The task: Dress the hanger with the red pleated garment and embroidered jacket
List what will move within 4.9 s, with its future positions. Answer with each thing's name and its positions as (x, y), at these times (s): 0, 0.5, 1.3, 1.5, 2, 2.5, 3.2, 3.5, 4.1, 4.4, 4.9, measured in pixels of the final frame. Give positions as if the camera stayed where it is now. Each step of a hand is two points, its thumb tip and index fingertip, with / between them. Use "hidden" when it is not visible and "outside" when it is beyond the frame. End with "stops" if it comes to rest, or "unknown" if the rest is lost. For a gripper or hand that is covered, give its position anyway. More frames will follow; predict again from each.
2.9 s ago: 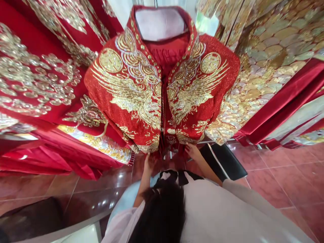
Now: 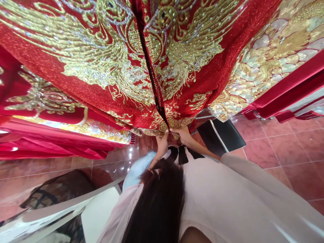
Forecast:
left hand: (169, 130)/(164, 126) (166, 130)/(161, 125) (164, 130)/(162, 133) (165, 129)/(162, 133) (169, 126)/(167, 127) (171, 127)/(167, 129) (170, 130)/(166, 130) (169, 130)/(166, 128) (168, 130)/(164, 125) (168, 129)/(164, 126) (169, 129)/(167, 129)
right hand: (169, 129)/(174, 122) (169, 128)/(172, 125) (184, 122)/(185, 120) (181, 124)/(181, 122) (173, 130)/(175, 124) (173, 130)/(175, 121) (170, 128)/(174, 123) (169, 127)/(172, 124) (168, 131)/(171, 135) (167, 131)/(169, 134) (166, 126)/(168, 131)

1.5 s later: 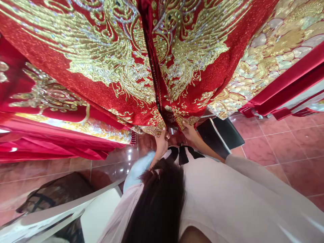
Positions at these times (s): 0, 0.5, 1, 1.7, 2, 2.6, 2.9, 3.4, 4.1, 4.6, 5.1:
red jacket with gold embroidery: (154, 64) (154, 62) (155, 63) (153, 63) (153, 64) (153, 65) (156, 65) (157, 64) (146, 62) (144, 52) (150, 56)
left hand: (166, 128)/(163, 131) (170, 124)/(168, 126) (172, 125)/(168, 127) (171, 128)/(167, 128) (170, 128)/(167, 127) (168, 128)/(164, 124) (168, 128)/(165, 125) (170, 127)/(167, 128) (170, 124)/(167, 123) (49, 56)/(73, 48) unknown
right hand: (182, 122)/(181, 120) (174, 128)/(175, 122) (174, 128)/(176, 119) (170, 127)/(175, 122) (170, 125)/(173, 122) (169, 130)/(171, 133) (168, 130)/(169, 132) (166, 124)/(169, 129) (147, 23)/(146, 25) outside outside

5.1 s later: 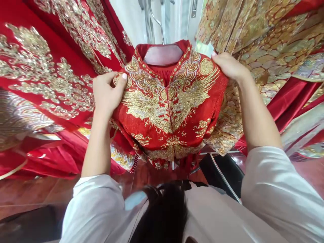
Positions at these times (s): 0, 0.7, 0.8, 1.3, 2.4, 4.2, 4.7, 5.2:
red jacket with gold embroidery: (168, 107) (169, 100) (169, 100) (168, 102) (163, 102) hidden hidden (246, 188)
red pleated skirt: (165, 73) (165, 73) (165, 73) (165, 73) (165, 73) (165, 73) (173, 118) (172, 112)
left hand: (126, 71)/(120, 86) (132, 85)/(129, 83) (132, 91)/(127, 85) (127, 95)/(114, 85) (126, 103)/(106, 88) unknown
right hand: (206, 55)/(213, 70) (233, 39)/(219, 67) (225, 58)/(215, 76) (213, 80)/(217, 69) (166, 91)/(172, 94) unknown

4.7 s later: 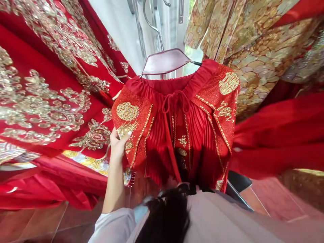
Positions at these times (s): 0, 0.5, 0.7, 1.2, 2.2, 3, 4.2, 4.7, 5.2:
red jacket with gold embroidery: hidden (249, 187) (234, 189) (233, 188) (231, 182) stops
red pleated skirt: (175, 128) (170, 120) (167, 120) (167, 120) (169, 125) (171, 123) (156, 125) (170, 126) (176, 153)
left hand: (130, 130)/(125, 125) (171, 115)/(165, 110) (165, 113)/(160, 113) (164, 133)/(165, 137) (166, 115)/(166, 119) (158, 129)/(163, 131) unknown

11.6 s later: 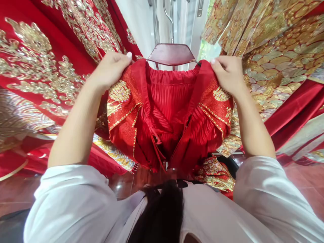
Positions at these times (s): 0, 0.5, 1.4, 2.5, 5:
red pleated skirt: (170, 118) (168, 116) (175, 117) (170, 118) (178, 123)
right hand: (210, 62)/(222, 75) (215, 65)/(216, 78) (224, 73)/(224, 74) (219, 101)/(213, 94) (222, 53)/(228, 75)

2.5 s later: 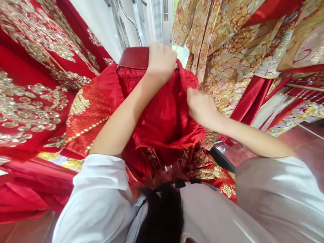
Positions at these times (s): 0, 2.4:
red pleated skirt: (152, 122) (161, 125)
left hand: (176, 64)/(172, 62) (101, 74)/(96, 94)
right hand: (194, 100)/(188, 94) (189, 56)/(198, 76)

